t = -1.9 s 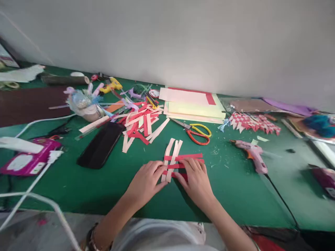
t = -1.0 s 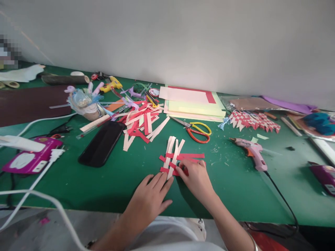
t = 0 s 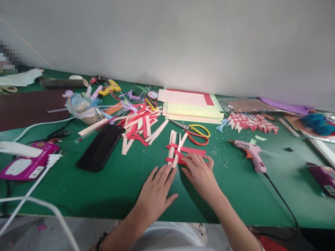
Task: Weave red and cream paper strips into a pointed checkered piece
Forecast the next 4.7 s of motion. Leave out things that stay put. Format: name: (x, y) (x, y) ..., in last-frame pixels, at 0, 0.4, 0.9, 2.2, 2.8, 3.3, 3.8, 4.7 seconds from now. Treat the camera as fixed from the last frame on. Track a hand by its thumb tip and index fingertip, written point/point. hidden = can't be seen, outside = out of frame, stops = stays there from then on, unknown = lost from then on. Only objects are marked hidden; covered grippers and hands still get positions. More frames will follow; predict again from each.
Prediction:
left hand: (178, 190)/(176, 170) (181, 190)/(176, 169) (180, 190)/(175, 169) (171, 184)/(173, 171) (171, 172)/(172, 170) (170, 170)/(172, 170) (170, 170)/(171, 170) (167, 170)/(168, 174)
right hand: (186, 165)/(182, 161) (185, 164)/(180, 160) (183, 159)/(185, 166) (181, 166)/(183, 171) (178, 170)/(182, 163) (174, 172)/(177, 163) (174, 170)/(176, 162) (176, 173)/(176, 166)

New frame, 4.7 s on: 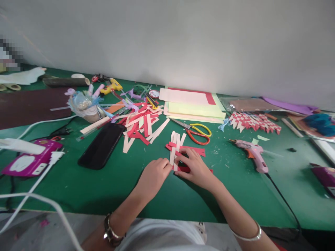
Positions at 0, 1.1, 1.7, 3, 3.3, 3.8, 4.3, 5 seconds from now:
left hand: (167, 169)/(169, 172) (169, 176)/(172, 169) (170, 187)/(173, 170) (173, 188)/(175, 169) (172, 187)/(175, 169) (168, 188)/(176, 168) (168, 187)/(175, 168) (168, 185)/(175, 168)
right hand: (176, 172)/(176, 165) (176, 168)/(175, 164) (178, 165)/(176, 162) (187, 158)/(185, 156) (188, 156)/(188, 158) (187, 156)/(187, 160) (187, 159)/(181, 148) (181, 159)/(180, 156)

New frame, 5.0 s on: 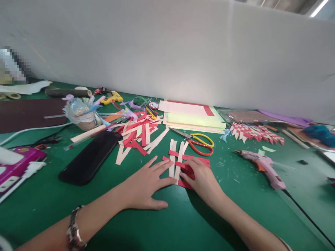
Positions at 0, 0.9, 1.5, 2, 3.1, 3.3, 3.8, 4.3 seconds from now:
right hand: (183, 172)/(182, 169) (183, 160)/(182, 163) (182, 166)/(181, 161) (181, 164)/(186, 170) (180, 163)/(186, 168) (181, 167)/(188, 171) (182, 168)/(187, 173) (184, 172)/(188, 178)

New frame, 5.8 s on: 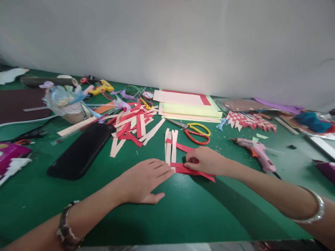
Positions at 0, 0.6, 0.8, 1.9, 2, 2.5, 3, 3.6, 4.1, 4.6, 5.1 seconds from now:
left hand: (165, 195)/(175, 174) (164, 194)/(176, 176) (164, 194)/(176, 175) (163, 193)/(175, 176) (163, 193)/(176, 175) (163, 192)/(176, 175) (172, 186)/(180, 162) (177, 158)/(174, 142) stops
right hand: (186, 165)/(193, 168) (203, 159)/(211, 165) (189, 151)/(189, 144) (182, 146)/(183, 150) (182, 145)/(183, 149) (182, 151)/(183, 148) (185, 150)/(180, 146) (182, 151)/(178, 147) (185, 149)/(177, 145) (179, 152)/(178, 147) (183, 151)/(181, 147)

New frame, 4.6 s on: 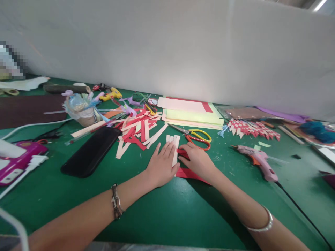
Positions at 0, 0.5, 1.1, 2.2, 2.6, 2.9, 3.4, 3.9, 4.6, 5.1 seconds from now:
left hand: (179, 163)/(176, 147) (179, 163)/(176, 147) (180, 163)/(177, 147) (177, 162)/(174, 142) (177, 160)/(173, 141) (176, 161)/(174, 143) (176, 161)/(174, 141) (178, 162)/(176, 142) (183, 165)/(183, 146) (171, 211)/(181, 175)
right hand: (181, 157)/(180, 151) (185, 156)/(182, 151) (189, 153)/(183, 151) (182, 153)/(184, 160) (183, 151)/(184, 157) (182, 152)/(184, 159) (181, 154)/(184, 161) (183, 158)/(183, 163) (184, 164)/(190, 172) (181, 162)/(185, 169)

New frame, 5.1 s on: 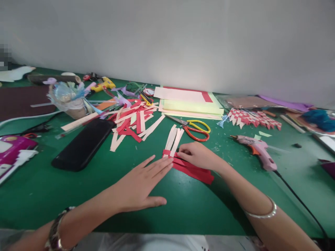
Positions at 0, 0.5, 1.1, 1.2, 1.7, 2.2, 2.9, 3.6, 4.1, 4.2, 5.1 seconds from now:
left hand: (166, 202)/(176, 166) (167, 202)/(174, 166) (168, 200)/(171, 166) (167, 198)/(170, 165) (167, 197)/(171, 163) (166, 179)/(165, 152) (163, 184)/(163, 156) (160, 170)/(163, 156) (162, 170)/(164, 153) (161, 169)/(164, 152) (165, 154)/(168, 139)
right hand: (177, 154)/(181, 160) (178, 156)/(181, 161) (179, 156)/(178, 153) (181, 155)/(177, 153) (182, 156)/(178, 157) (176, 156)/(172, 156) (169, 168)/(169, 153) (169, 167)/(167, 154) stops

